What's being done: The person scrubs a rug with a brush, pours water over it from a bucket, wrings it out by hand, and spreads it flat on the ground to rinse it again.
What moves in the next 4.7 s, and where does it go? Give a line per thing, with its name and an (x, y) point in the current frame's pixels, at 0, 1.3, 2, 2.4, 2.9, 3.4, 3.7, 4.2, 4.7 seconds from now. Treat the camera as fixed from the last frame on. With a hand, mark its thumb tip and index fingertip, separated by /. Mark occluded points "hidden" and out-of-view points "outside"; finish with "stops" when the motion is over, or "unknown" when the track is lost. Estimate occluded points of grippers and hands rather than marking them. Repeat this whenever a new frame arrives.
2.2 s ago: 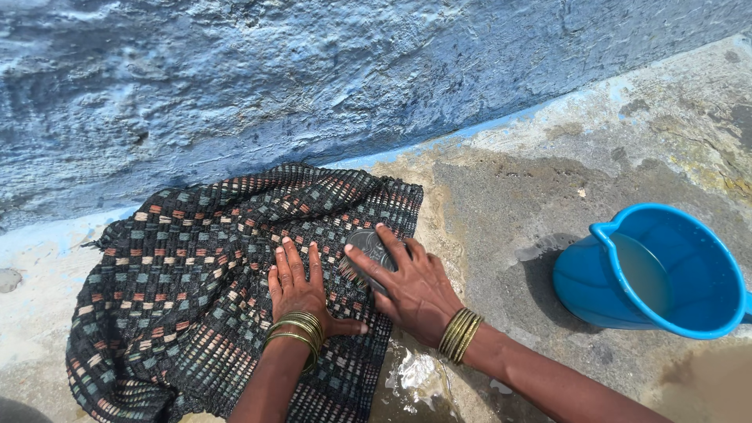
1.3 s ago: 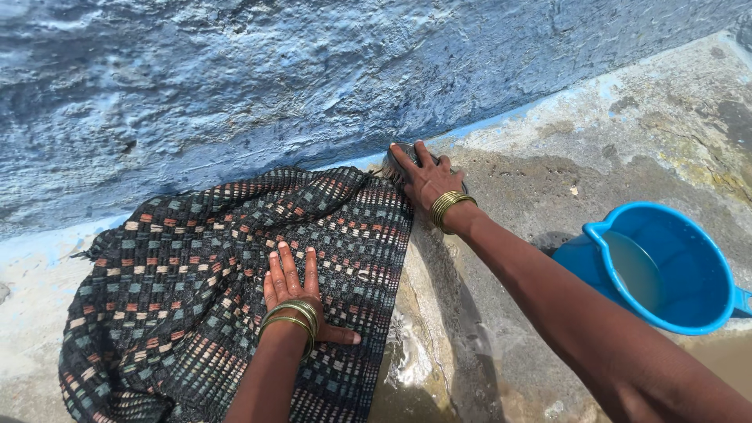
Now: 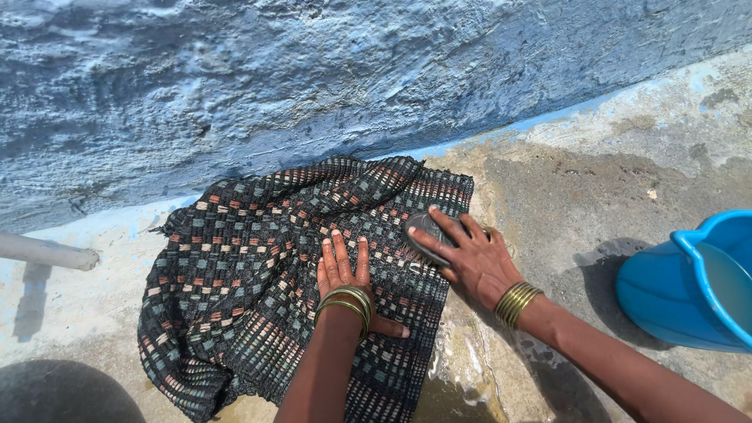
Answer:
grey oval scrub brush: (441, 241) (510, 164) (434, 263) (481, 205) (483, 205) (477, 191) (470, 182) (464, 189) (450, 205)
right hand: (443, 274)/(409, 232) (489, 176)/(479, 135) (439, 287)/(404, 248) (481, 233)/(463, 188) (489, 231)/(457, 189) (464, 222)/(440, 180) (464, 207)/(445, 165) (461, 218)/(437, 179) (450, 235)/(425, 191)

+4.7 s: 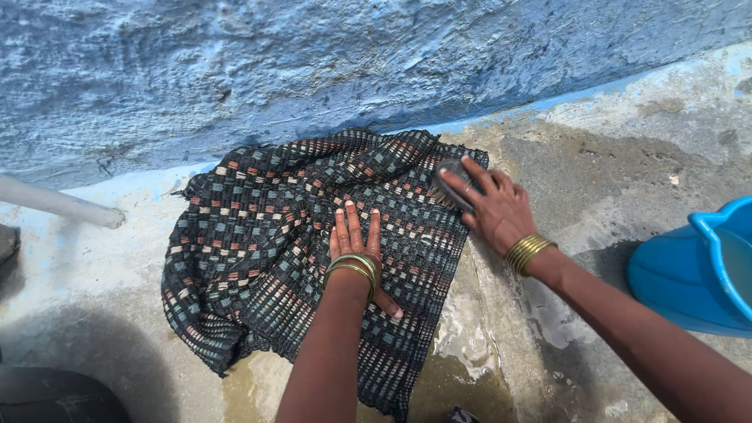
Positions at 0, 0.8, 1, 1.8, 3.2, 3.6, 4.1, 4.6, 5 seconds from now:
dark checkered woven rug: (315, 253) (315, 253) (315, 253) (315, 253) (315, 253) (315, 243) (304, 249) stops
grey oval scrub brush: (464, 188) (457, 188) (448, 228) (519, 143) (554, 322) stops
blue plastic jug: (703, 270) (703, 270) (703, 270) (703, 270) (703, 270) (703, 270) (703, 270) (703, 270) (651, 216)
left hand: (397, 313)/(369, 210) (399, 316)/(372, 211) (400, 315)/(371, 210) (402, 311)/(373, 205) (439, 289)/(377, 222) (439, 278)/(385, 222) (425, 261)/(391, 221) (406, 262)/(392, 215) (406, 256)/(395, 213)
right hand: (462, 217)/(440, 173) (459, 221)/(434, 177) (446, 263)/(417, 219) (513, 167)/(499, 118) (506, 240)/(502, 221) (447, 229)/(471, 220) (479, 234)/(479, 204) (678, 289)/(706, 250) (657, 173)/(662, 162)

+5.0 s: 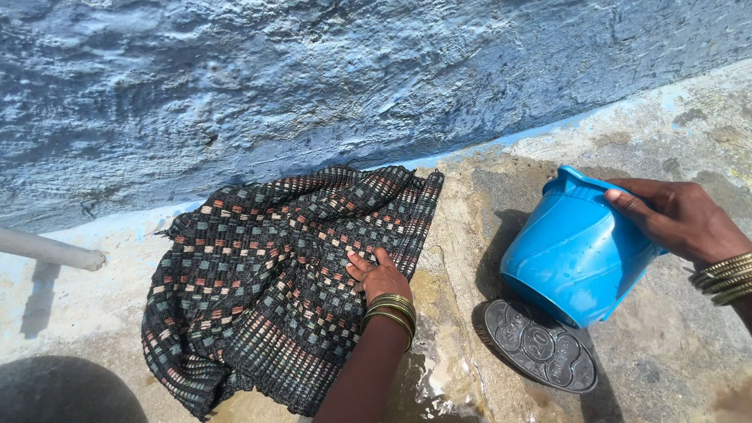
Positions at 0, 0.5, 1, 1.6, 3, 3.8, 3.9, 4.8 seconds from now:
dark checkered woven rug: (284, 282) (282, 279) (268, 299) (268, 299) (268, 299) (268, 299) (268, 299) (258, 306)
blue plastic jug: (585, 247) (553, 184) (403, 198) outside outside hidden hidden (552, 227)
left hand: (389, 287)/(376, 246) (389, 290)/(373, 250) (294, 246)/(285, 205) unknown
right hand: (609, 199)/(614, 188) (612, 143)/(625, 164) (448, 146)/(461, 116) outside outside unknown

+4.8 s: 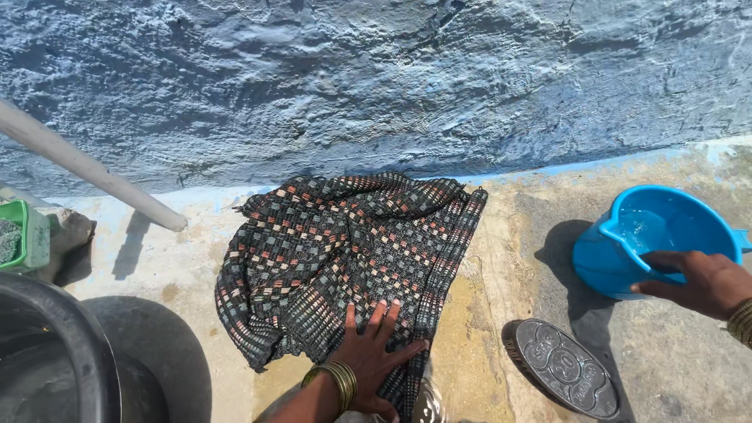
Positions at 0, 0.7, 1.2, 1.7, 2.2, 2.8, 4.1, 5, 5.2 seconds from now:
dark checkered woven rug: (347, 268) (336, 252) (353, 244) (362, 237) (357, 216) (379, 221) (447, 244) (433, 244) (433, 244)
blue plastic jug: (656, 243) (518, 248) (643, 236) (691, 254) stops
left hand: (397, 422)/(425, 344) (411, 261)/(400, 245) (393, 276)/(395, 251) (474, 254)/(473, 200) (398, 231)/(400, 215) (386, 248)/(384, 231) (469, 206)/(467, 183) (496, 249)/(441, 178) (452, 223)/(394, 208)
right hand: (643, 290)/(654, 266) (560, 243)/(521, 239) (655, 283)/(652, 264) (443, 274)/(456, 195) (482, 207)/(476, 182) (486, 212)/(491, 201) (448, 250)/(457, 165) (488, 249)/(483, 190) (549, 370)/(554, 291)

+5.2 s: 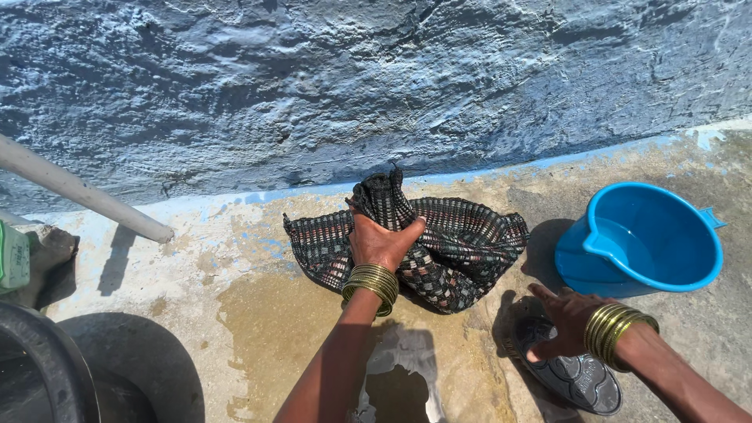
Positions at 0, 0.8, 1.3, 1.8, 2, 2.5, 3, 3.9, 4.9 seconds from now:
blue plastic jug: (640, 241) (640, 241) (646, 228) (566, 133) (526, 120) (534, 118) (561, 85) (558, 108) (640, 226)
left hand: (426, 223)/(369, 213) (428, 220)/(359, 198) (436, 222)/(393, 222) (454, 241)/(420, 204) (462, 247)/(425, 196) (451, 233)/(403, 208) (443, 241)/(405, 232) (446, 308)/(418, 242) (438, 249)/(398, 243)
right hand: (529, 359)/(529, 282) (539, 228)/(540, 242) (610, 260)/(650, 280) (557, 222)/(562, 214) (528, 206)/(533, 198) (540, 196)/(520, 187) (531, 176)/(544, 169) (565, 100)/(586, 68) (655, 220)/(672, 220)

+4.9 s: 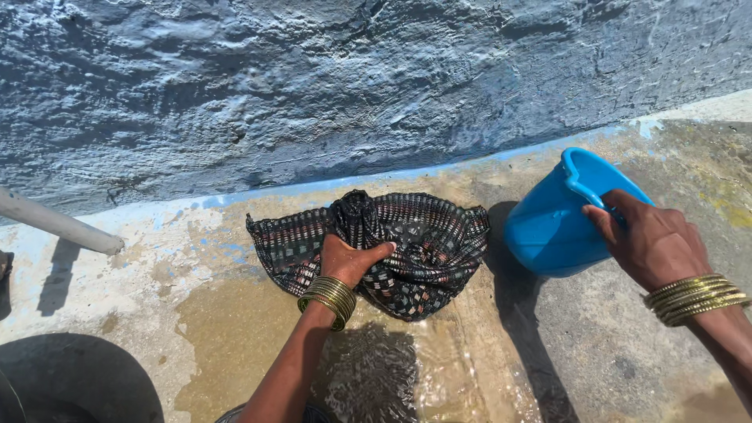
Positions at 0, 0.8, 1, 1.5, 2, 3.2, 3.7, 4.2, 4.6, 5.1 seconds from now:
dark checkered woven rug: (374, 249) (405, 187) (413, 166) (411, 161) (371, 261) (385, 148) (397, 193) (367, 282) (364, 278) (359, 263)
blue plastic jug: (576, 215) (632, 240) stops
left hand: (394, 246)/(355, 241) (425, 114)/(354, 10) (351, 178)/(317, 100) (387, 266)/(383, 207) (340, 313)/(310, 263) (370, 279)/(305, 169) (344, 278)/(308, 213) (356, 353)/(315, 267) (314, 335)/(292, 266) (306, 306)/(280, 277)
right hand: (591, 209)/(606, 209) (383, 176)/(422, 97) (411, 86)/(449, 42) (461, 27)/(507, 30) (425, 220)/(449, 191) (387, 54)/(383, 58) (441, 86)/(435, 98) (400, 303)/(407, 307) (358, 349)/(344, 320) (338, 296)/(342, 272)

